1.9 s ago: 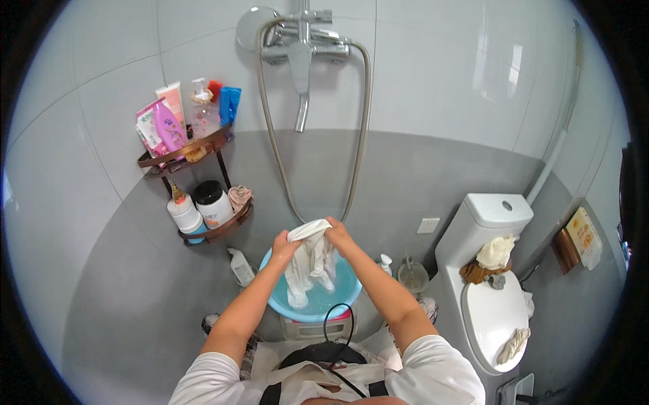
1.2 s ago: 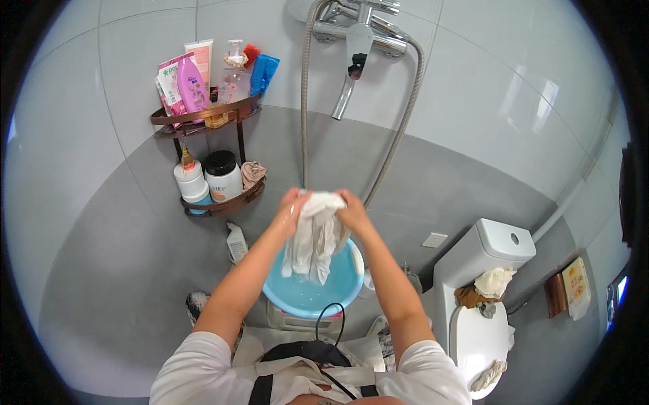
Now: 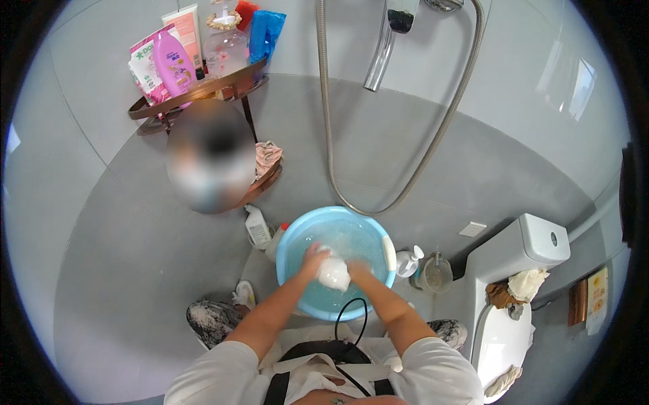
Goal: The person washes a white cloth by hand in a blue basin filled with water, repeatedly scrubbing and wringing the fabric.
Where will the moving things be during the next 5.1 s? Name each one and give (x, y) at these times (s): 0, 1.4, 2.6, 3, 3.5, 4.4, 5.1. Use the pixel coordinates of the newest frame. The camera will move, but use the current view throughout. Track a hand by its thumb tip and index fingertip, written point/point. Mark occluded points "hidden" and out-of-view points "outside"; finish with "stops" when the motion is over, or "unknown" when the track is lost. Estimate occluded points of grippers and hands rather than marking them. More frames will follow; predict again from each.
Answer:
white cloth garment: (334, 271) (339, 256) (340, 254) (339, 258) (341, 258) (337, 252) (333, 256)
left hand: (326, 250)/(321, 243) (323, 231)/(346, 231) (323, 226)/(332, 229) (331, 260)/(321, 239) (324, 277)/(330, 257) (326, 230)/(328, 222) (311, 266)/(316, 252)
right hand: (345, 269)/(347, 262) (342, 258)/(347, 231) (357, 229)/(361, 225) (358, 261)/(362, 243) (355, 281)/(345, 269) (378, 238)/(374, 227) (351, 278)/(348, 264)

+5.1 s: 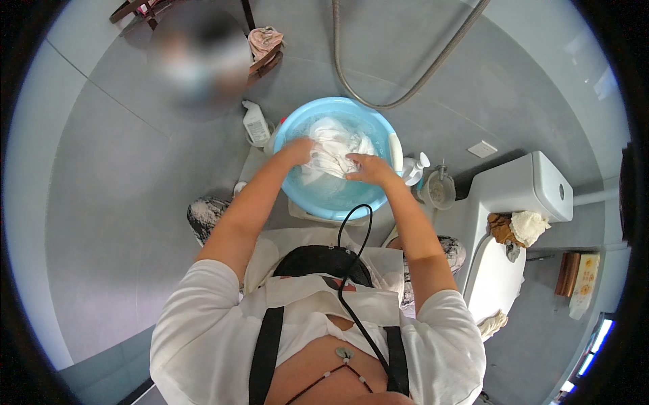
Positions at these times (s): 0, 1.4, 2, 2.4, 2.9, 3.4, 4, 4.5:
white cloth garment: (333, 150) (340, 152) (337, 158) (337, 146) (344, 142) (351, 62) (348, 153) (342, 169)
left hand: (310, 161)/(314, 146) (320, 149)/(321, 142) (315, 156)/(315, 151) (335, 110)/(335, 109) (328, 140)/(325, 116) (347, 140)/(320, 97) (312, 146)/(306, 133) (328, 183)/(333, 151)
right hand: (351, 174)/(349, 159) (377, 150)/(379, 146) (361, 181)/(365, 168) (365, 124)/(361, 110) (366, 111)/(368, 102) outside (387, 134)/(387, 127) (361, 181)/(352, 151)

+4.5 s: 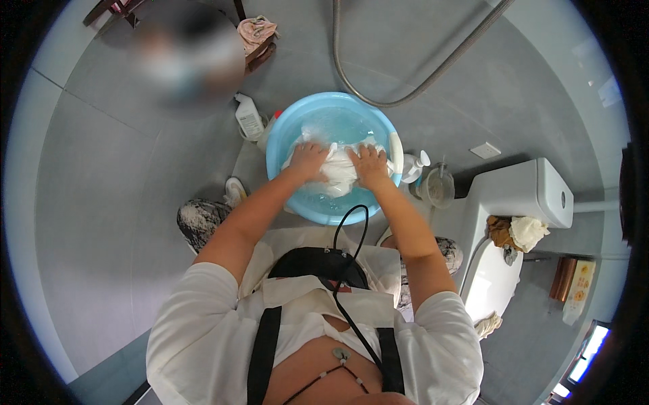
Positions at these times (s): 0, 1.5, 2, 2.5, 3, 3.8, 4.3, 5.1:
white cloth garment: (338, 167) (337, 141) (337, 153) (336, 154) (333, 154) (329, 150) (336, 155) (330, 173)
left hand: (323, 182)/(329, 148) (328, 113)/(348, 122) (325, 132)/(327, 134) (324, 158)/(320, 131) (311, 150)/(308, 129) (334, 115)/(350, 123) (329, 125)/(332, 128) (323, 159)/(318, 142)
right hand: (358, 179)/(349, 148) (326, 159)/(334, 137) (354, 136)/(362, 133) (356, 165)/(356, 143) (356, 161)/(360, 147) (321, 162)/(325, 152) (370, 135)/(376, 133) (351, 164)/(358, 153)

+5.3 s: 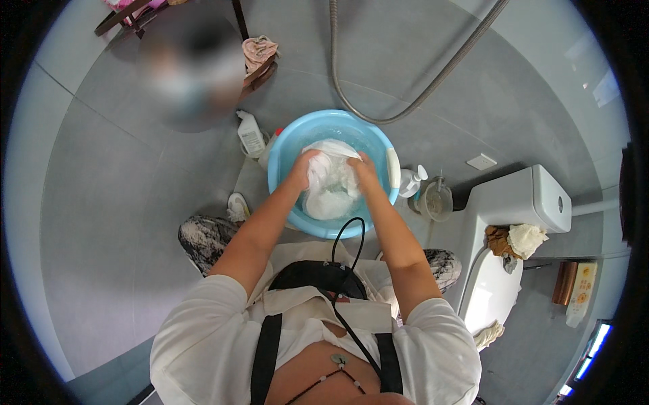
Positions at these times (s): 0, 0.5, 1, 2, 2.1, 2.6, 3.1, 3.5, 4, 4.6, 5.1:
white cloth garment: (331, 175) (330, 166) (332, 174) (343, 175) (347, 168) (333, 168) (332, 185) (339, 165) (335, 153) (337, 148) (339, 161)
left hand: (317, 149)/(323, 148) (328, 136)/(338, 138) (327, 139)/(325, 143) (330, 192)/(326, 162) (330, 181)/(326, 161) (319, 169)/(300, 142) (314, 177)/(311, 167) (309, 147)/(320, 146) (310, 128)/(331, 124) (329, 130)/(340, 131) (318, 152)/(305, 137)
right hand: (348, 159)/(350, 155) (324, 161)/(335, 153) (358, 152)/(367, 142) (353, 158)/(340, 149) (366, 152)/(352, 143) (348, 176)/(358, 144) (348, 183)/(354, 174) (354, 150)/(349, 128) (337, 150)/(354, 123) (331, 148)/(337, 145) (360, 167)/(369, 145)

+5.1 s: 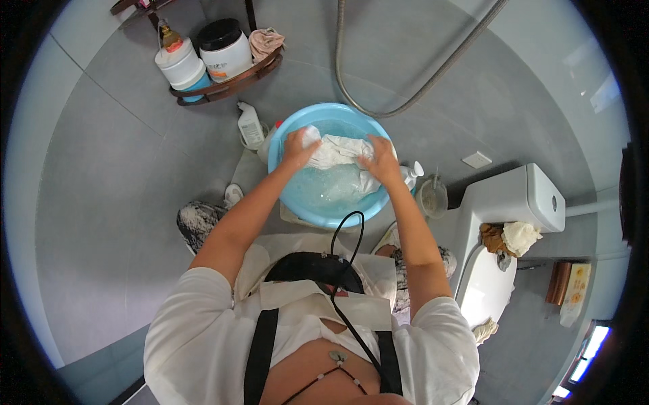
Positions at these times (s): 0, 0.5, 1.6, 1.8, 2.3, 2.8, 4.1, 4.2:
white cloth garment: (339, 154) (336, 172) (337, 145) (335, 146) (332, 173) (322, 181) (338, 149) (339, 150)
left hand: (318, 144)/(306, 129) (320, 184)/(331, 168) (337, 160)/(330, 131) (336, 160)/(331, 139) (317, 184)/(323, 163) (314, 163)/(308, 153) (324, 133)/(331, 133) (326, 134)/(330, 135)
right hand: (359, 160)/(369, 139) (349, 193)/(342, 169) (342, 138)/(343, 115) (344, 139)/(346, 116) (335, 190)/(340, 164) (332, 183)/(339, 169) (348, 126)/(353, 126) (350, 128)/(356, 130)

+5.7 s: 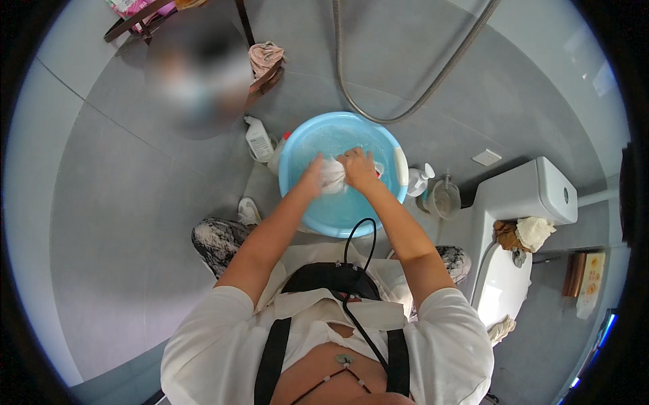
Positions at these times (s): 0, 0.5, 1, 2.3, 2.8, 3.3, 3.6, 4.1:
white cloth garment: (334, 174) (330, 163) (352, 150) (347, 157) (348, 149) (362, 152) (360, 155) (344, 168)
left hand: (323, 153)/(328, 159) (322, 141)/(336, 143) (330, 125)/(344, 125) (332, 140)/(348, 138) (328, 135)/(331, 124) (358, 152)/(361, 143) (357, 150)/(358, 141) (329, 127)/(354, 143)
right hand: (349, 173)/(342, 162) (330, 163)/(337, 148) (366, 138)/(354, 130) (348, 155)/(356, 132) (368, 137)/(369, 135) (360, 133)/(348, 133) (352, 135)/(344, 138) (362, 148)/(367, 146)

